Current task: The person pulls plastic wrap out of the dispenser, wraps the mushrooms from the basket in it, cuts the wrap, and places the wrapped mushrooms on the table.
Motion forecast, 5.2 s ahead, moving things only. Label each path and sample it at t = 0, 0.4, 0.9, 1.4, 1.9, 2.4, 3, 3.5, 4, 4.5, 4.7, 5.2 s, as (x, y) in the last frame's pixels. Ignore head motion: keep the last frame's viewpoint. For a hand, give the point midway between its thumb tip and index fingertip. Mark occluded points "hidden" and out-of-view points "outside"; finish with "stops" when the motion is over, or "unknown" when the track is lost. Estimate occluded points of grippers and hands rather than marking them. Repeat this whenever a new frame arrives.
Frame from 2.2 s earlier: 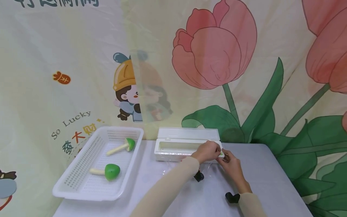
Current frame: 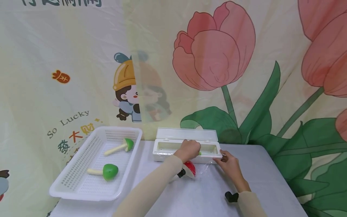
clear plastic wrap sheet: (200, 169) (200, 169) (200, 169) (199, 168) (198, 167) (197, 167) (196, 166) (196, 166) (195, 167) (194, 167) (191, 167) (190, 169)
green sliding cutter of the wrap dispenser: (200, 153) (200, 153) (201, 153) (198, 152) (193, 152) (189, 152) (189, 153) (188, 152) (179, 153) (172, 152) (172, 152) (176, 152)
left hand: (196, 154) (200, 154) (201, 155) (198, 154) (192, 155) (188, 154) (189, 155) (187, 155) (178, 154) (170, 154) (170, 154) (175, 154)

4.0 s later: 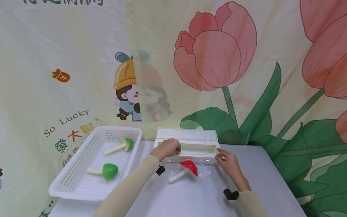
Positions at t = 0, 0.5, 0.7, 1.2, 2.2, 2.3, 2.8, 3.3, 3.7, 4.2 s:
clear plastic wrap sheet: (195, 167) (194, 167) (191, 168) (191, 169) (190, 168) (189, 168) (188, 168) stops
green sliding cutter of the wrap dispenser: (179, 153) (172, 152) (172, 152) (176, 152) (171, 152) (169, 152) (163, 152) (169, 152) stops
left hand: (179, 154) (171, 154) (170, 154) (175, 154) (169, 154) (167, 154) (162, 153) (168, 154) stops
right hand: (216, 159) (215, 158) (215, 159) (220, 155) (210, 158) (210, 158) (209, 157) (204, 155) (200, 152) (198, 154)

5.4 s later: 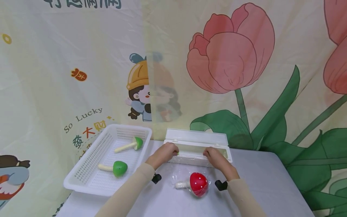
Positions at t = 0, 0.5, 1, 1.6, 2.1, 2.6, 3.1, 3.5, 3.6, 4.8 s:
green sliding cutter of the wrap dispenser: (177, 153) (177, 153) (169, 152) (175, 154) (181, 153) stops
left hand: (176, 155) (176, 155) (168, 154) (174, 155) (171, 153) (169, 166) (163, 172) (165, 176) (165, 176) (176, 156)
right hand: (203, 156) (206, 161) (207, 161) (207, 161) (204, 161) (211, 162) (210, 163) (222, 170) (223, 172) (211, 161)

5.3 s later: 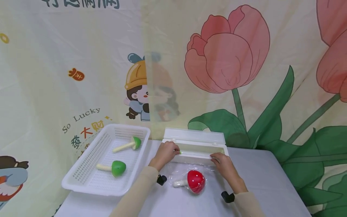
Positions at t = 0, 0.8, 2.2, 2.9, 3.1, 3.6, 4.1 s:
red-capped toy mushroom: (193, 181) (193, 181) (193, 181) (193, 181) (193, 181) (198, 178) (197, 193)
clear plastic wrap sheet: (191, 170) (190, 170) (194, 168) (195, 170) (196, 170) (191, 170) (189, 185)
green sliding cutter of the wrap dispenser: (179, 153) (164, 151) stops
left hand: (178, 153) (164, 152) (162, 152) (170, 165) (172, 170) (185, 180) (186, 199)
right hand: (210, 159) (209, 161) (218, 164) (224, 163) (224, 167) (201, 177) (207, 191)

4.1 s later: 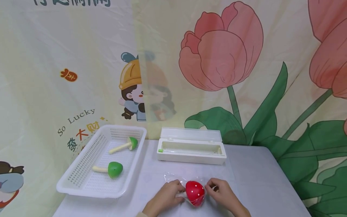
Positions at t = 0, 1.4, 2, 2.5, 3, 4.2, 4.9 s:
red-capped toy mushroom: (193, 192) (191, 203) (190, 202) (189, 199) (191, 193) (186, 201) (185, 201)
clear plastic wrap sheet: (187, 184) (182, 195) (180, 194) (179, 194) (184, 190) (195, 198) (192, 197)
left hand: (184, 198) (173, 186) (169, 180) (173, 185) (177, 203) (171, 206) (171, 206)
right hand: (204, 189) (191, 202) (190, 202) (189, 197) (193, 185) (208, 199) (203, 201)

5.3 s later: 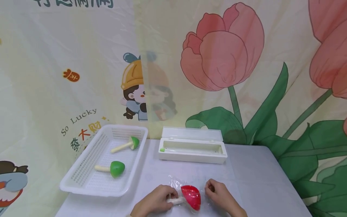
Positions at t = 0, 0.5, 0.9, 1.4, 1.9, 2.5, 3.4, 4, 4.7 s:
red-capped toy mushroom: (188, 198) (187, 187) (188, 188) (189, 187) (188, 182) (189, 184) (187, 180) (188, 178) (191, 183)
clear plastic wrap sheet: (190, 193) (191, 189) (192, 188) (191, 187) (189, 182) (186, 183) (186, 181) (187, 180) (188, 185)
left hand: (174, 204) (175, 196) (175, 197) (175, 194) (176, 191) (174, 189) (173, 187) (174, 186) (179, 188)
right hand: (206, 192) (203, 194) (205, 185) (199, 183) (195, 184) (193, 177) (197, 184) (197, 184) (198, 179)

